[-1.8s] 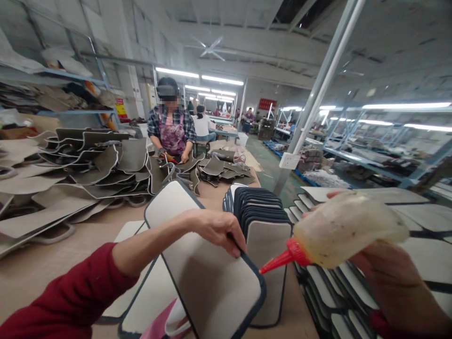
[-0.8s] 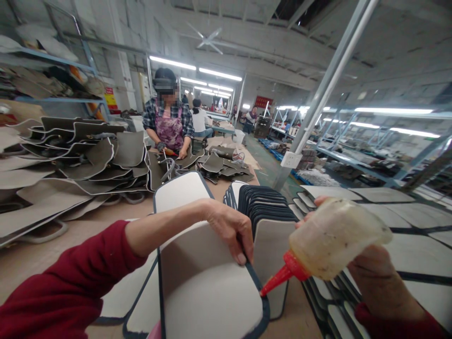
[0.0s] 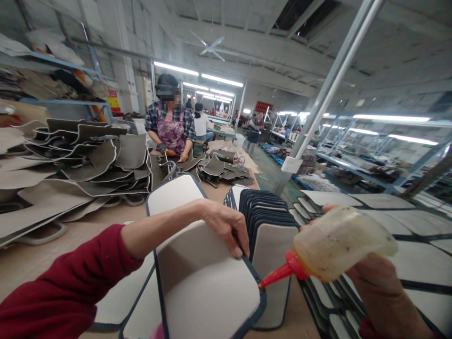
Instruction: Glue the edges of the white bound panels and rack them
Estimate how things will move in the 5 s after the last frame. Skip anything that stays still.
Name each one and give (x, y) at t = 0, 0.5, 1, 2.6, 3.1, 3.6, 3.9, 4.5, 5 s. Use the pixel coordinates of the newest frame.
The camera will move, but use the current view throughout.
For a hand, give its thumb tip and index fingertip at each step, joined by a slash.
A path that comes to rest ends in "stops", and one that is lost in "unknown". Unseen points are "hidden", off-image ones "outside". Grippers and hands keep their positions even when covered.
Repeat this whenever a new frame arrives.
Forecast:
glue squeeze bottle with red nozzle: (335, 244) (342, 249) (338, 247) (343, 269) (345, 274) (349, 281) (353, 285) (353, 275) (347, 267)
white panel with dark bound edge: (200, 264) (196, 252) (190, 253) (187, 252) (186, 251) (188, 245) (188, 241) (197, 251) (200, 252)
left hand: (244, 276)/(247, 269) (242, 241)/(243, 242) (237, 230)/(238, 235) (233, 226)/(231, 230) (230, 223)/(228, 228) (228, 214)/(228, 219) (228, 209)/(228, 215) (230, 204)/(230, 207) (229, 207)/(227, 209)
right hand: (347, 247)/(334, 220) (354, 257)/(363, 239) (345, 253)/(353, 233) (341, 270)/(353, 253) unknown

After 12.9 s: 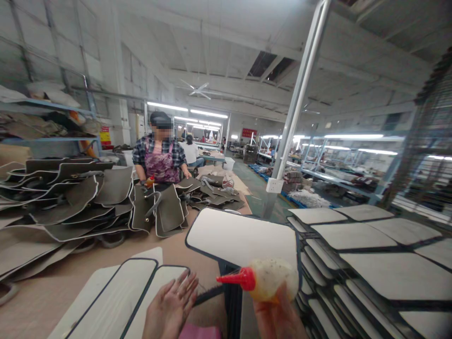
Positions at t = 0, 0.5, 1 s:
glue squeeze bottle with red nozzle: (268, 280) (249, 299) (340, 275)
white panel with dark bound edge: (244, 245) (223, 253) (195, 274)
left hand: (178, 276)/(186, 266) (237, 236)/(240, 221) (215, 250)/(220, 245)
right hand: (286, 280)/(279, 271) (266, 298)/(254, 284) (355, 280)/(340, 258)

